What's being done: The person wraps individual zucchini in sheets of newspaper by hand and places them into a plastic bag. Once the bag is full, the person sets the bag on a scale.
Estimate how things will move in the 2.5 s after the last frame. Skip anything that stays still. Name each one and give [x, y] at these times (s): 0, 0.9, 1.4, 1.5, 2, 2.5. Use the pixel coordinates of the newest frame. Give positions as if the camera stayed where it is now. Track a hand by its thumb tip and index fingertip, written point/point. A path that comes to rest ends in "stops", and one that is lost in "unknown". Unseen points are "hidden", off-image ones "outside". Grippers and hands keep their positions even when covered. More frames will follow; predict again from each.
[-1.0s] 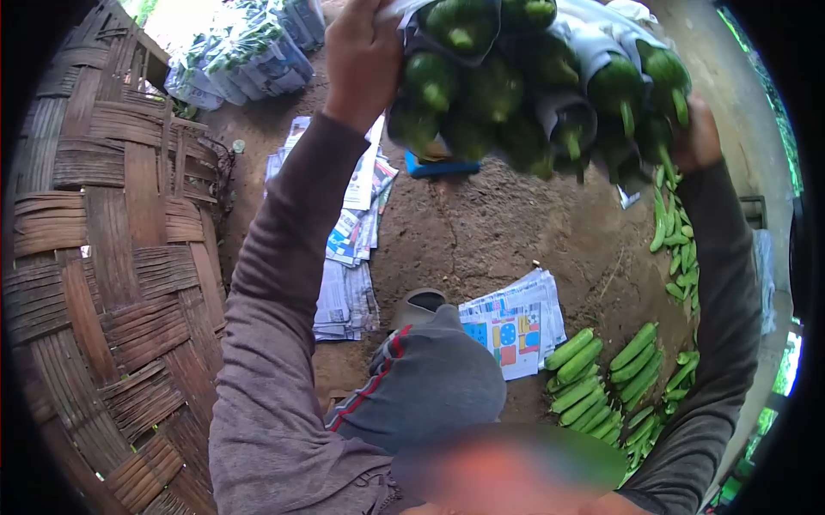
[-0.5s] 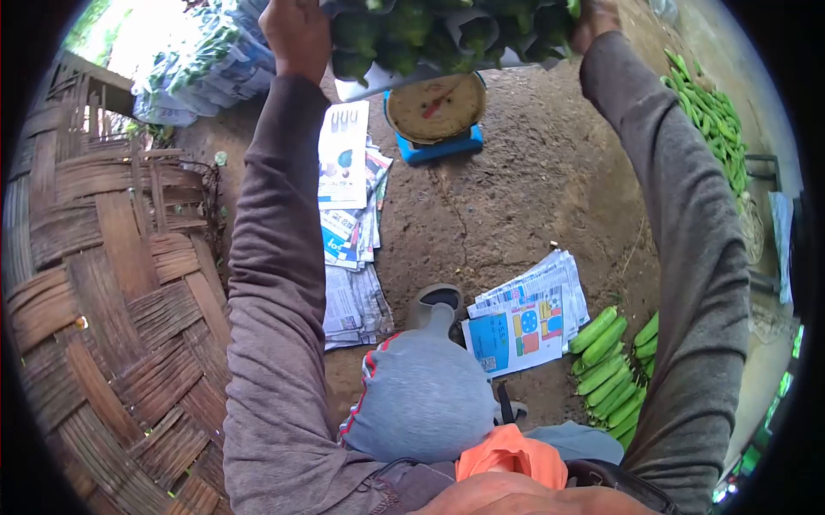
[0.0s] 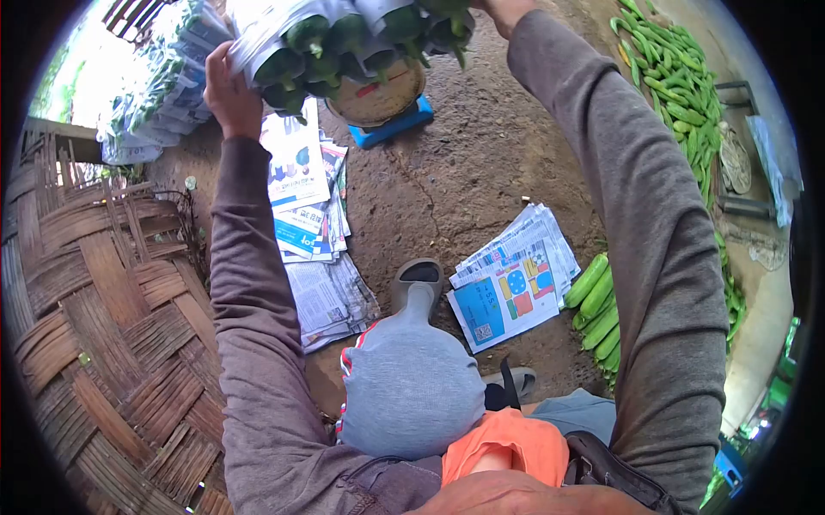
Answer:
plastic bag of wrapped zucchini: [355, 41] [358, 18] [337, 5] outside [347, 27] [347, 27]
newspaper-wrapped zucchini: hidden hidden hidden hidden [418, 162] [462, 262]
left hand: [235, 55]/[233, 41] [315, 13]/outside [296, 75]/[256, 41] [299, 68]/[266, 30] [300, 119]/[256, 86] [427, 264]/[439, 237]
right hand: outside [538, 66]/[529, 57] [289, 60]/[341, 6] [286, 53]/[338, 7] [492, 238]/[464, 198] [490, 323]/[495, 284]

